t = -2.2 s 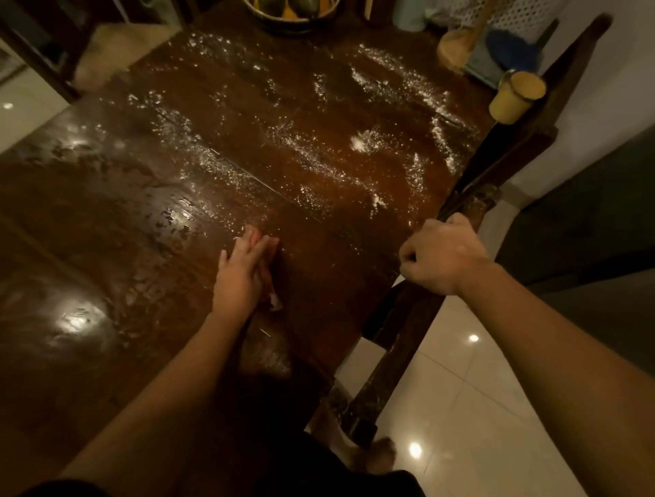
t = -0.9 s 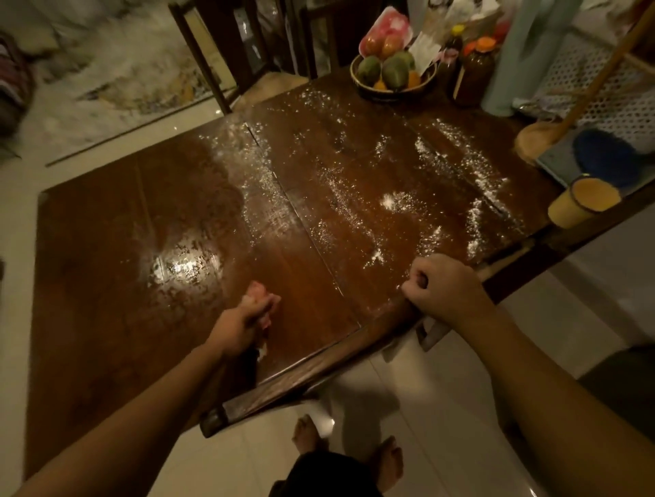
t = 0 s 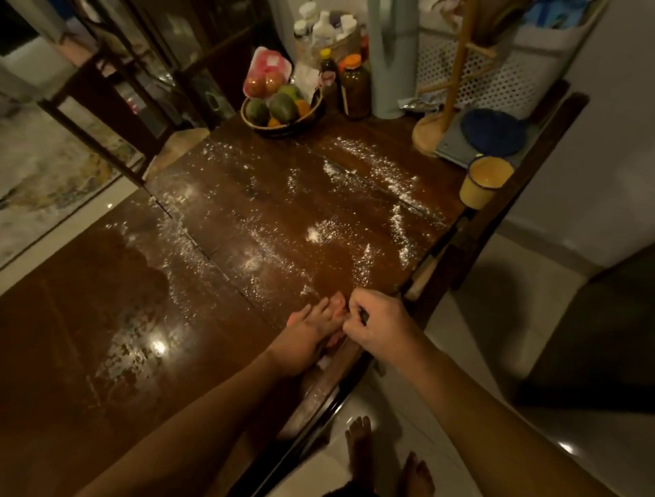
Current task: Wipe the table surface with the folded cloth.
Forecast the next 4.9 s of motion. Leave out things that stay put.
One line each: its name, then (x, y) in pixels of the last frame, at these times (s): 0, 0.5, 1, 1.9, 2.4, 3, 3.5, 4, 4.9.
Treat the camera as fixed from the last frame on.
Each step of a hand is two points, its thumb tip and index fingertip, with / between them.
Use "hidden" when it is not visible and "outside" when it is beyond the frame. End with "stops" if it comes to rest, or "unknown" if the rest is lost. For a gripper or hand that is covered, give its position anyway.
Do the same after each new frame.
folded pink cloth: (325, 321) (333, 295) (373, 270) (400, 248) (416, 223) (413, 231) (403, 251) (364, 261) (280, 259)
left hand: (329, 338)/(350, 303) (339, 310)/(359, 284) (378, 286)/(398, 275) (398, 262)/(422, 259) (417, 242)/(443, 227) (407, 248)/(430, 251) (409, 270)/(430, 268) (371, 277)/(395, 263) (286, 264)/(277, 239)
right hand: (351, 318)/(361, 320) (354, 317)/(361, 319) (346, 312)/(347, 318) (457, 210)/(466, 238) (455, 213)/(459, 233) (454, 215)/(458, 232) (454, 211)/(469, 233) (451, 213)/(470, 226) (396, 233)/(385, 223)

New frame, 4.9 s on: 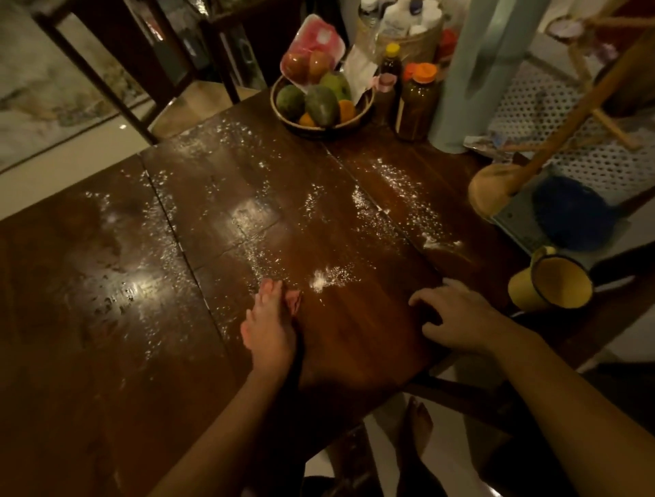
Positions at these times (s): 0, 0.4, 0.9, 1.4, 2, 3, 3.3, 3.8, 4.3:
folded pink cloth: (273, 306) (350, 279) (343, 270) (343, 317) (370, 183) (393, 197) (392, 231) (403, 234) (428, 230)
left hand: (278, 313)/(276, 279) (358, 295)/(356, 255) (344, 294)/(349, 252) (353, 331)/(359, 328) (374, 184)/(386, 172) (381, 202)/(406, 196) (381, 239)/(410, 237) (397, 241)/(424, 237) (420, 239)/(439, 220)
right hand: (420, 326)/(409, 303) (412, 285)/(428, 253) (412, 282)/(427, 264) (425, 276)/(430, 260) (424, 275)/(428, 259) (424, 275)/(426, 260) (423, 276)/(425, 260) (420, 280)/(425, 260) (499, 334)/(480, 327)

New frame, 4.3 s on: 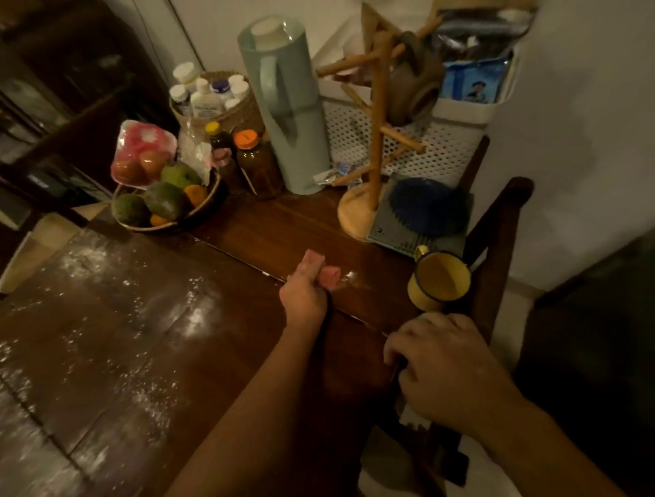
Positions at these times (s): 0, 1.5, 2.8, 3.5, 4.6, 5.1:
folded pink cloth: (316, 273) (239, 346) (268, 264) (151, 461) outside outside
left hand: (313, 285)/(323, 258) (256, 347)/(246, 309) (261, 277)/(272, 247) (156, 488)/(179, 439) outside outside
right hand: (398, 365)/(383, 362) (321, 373)/(317, 368) (326, 380)/(325, 324) (290, 387)/(287, 344) (199, 473)/(201, 413) (203, 470)/(205, 412)

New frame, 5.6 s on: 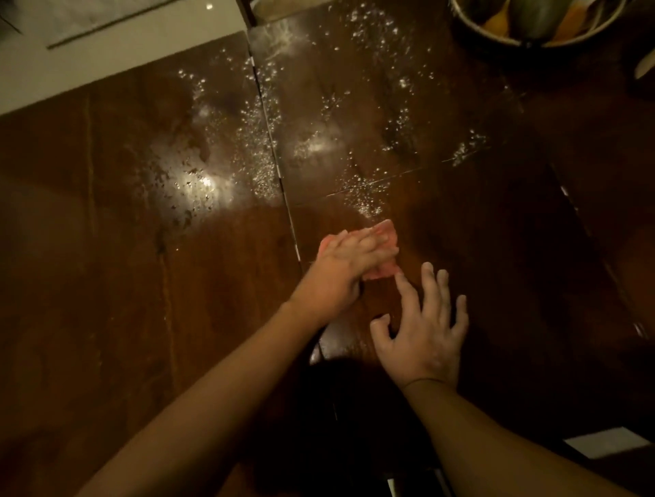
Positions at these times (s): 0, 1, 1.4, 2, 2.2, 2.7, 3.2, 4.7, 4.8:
folded pink cloth: (365, 251) (393, 227) (332, 240) (484, 158) (480, 100) (444, 74) (496, 163) (121, 406) (41, 390)
left hand: (356, 272)/(392, 249) (376, 246)/(417, 235) (316, 259)/(356, 223) (472, 166)/(511, 147) (482, 108)/(499, 75) (461, 74)/(455, 54) (461, 170)/(517, 173) (130, 417)/(150, 410) (55, 395)/(60, 370)
right hand: (387, 319)/(404, 279) (405, 307)/(422, 272) (498, 263)/(516, 219) (502, 264)/(505, 224) (503, 263)/(505, 224) (500, 262)/(502, 224) (501, 264)/(500, 227) (405, 268)/(428, 228) (320, 294)/(333, 251)

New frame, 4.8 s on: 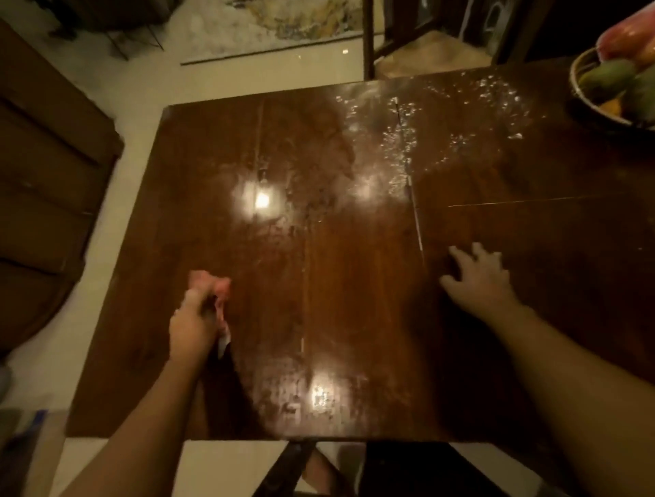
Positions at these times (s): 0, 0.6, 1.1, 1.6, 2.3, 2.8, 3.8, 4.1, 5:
folded pink cloth: (209, 295) (237, 272) (286, 207) (341, 193) (282, 279) (292, 335) (147, 272) (97, 206) (257, 177)
left hand: (215, 304)/(224, 285) (240, 284)/(249, 253) (291, 214)/(304, 197) (336, 202)/(357, 183) (272, 291)/(295, 302) (279, 360)/(315, 366) (147, 259)/(173, 239) (101, 170)/(139, 185) (203, 121)/(223, 118)
right hand: (442, 278)/(455, 249) (315, 321)/(319, 288) (330, 308)/(348, 278) (327, 311)/(344, 281) (349, 302)/(362, 275) (312, 384)/(330, 365) (127, 295)/(156, 265) (66, 226)/(76, 196) (253, 174)/(269, 165)

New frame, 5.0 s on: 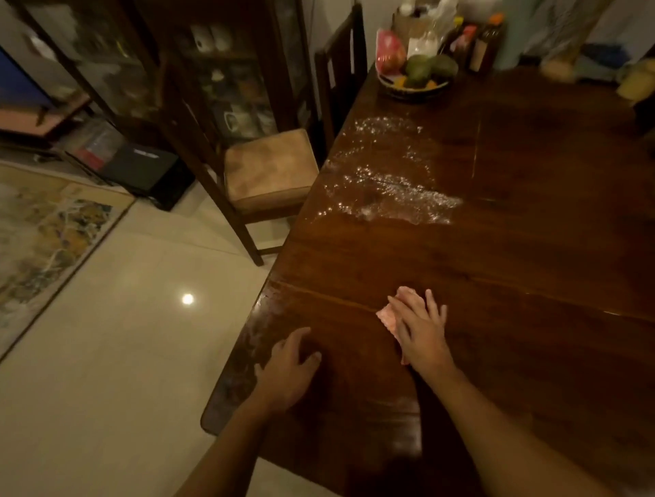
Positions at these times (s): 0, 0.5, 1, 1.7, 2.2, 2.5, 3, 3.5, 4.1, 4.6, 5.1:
folded pink cloth: (403, 316) (376, 270) (352, 248) (350, 213) (366, 204) (333, 198) (360, 198) (345, 218) (490, 232) (474, 200) (447, 192)
left hand: (322, 350)/(316, 327) (295, 281)/(292, 250) (289, 266)/(295, 240) (308, 202)/(323, 191) (319, 198)/(336, 178) (308, 193)/(331, 177) (301, 175)/(318, 165) (344, 203)/(365, 192) (350, 213)/(369, 191) stops
right hand: (399, 319)/(390, 299) (354, 288)/(353, 264) (332, 253)/(343, 236) (351, 202)/(359, 198) (351, 205)/(366, 197) (322, 202)/(327, 190) (346, 202)/(358, 189) (324, 230)/(337, 209) (479, 223)/(502, 227) (467, 209)/(473, 192) (437, 205)/(444, 185)

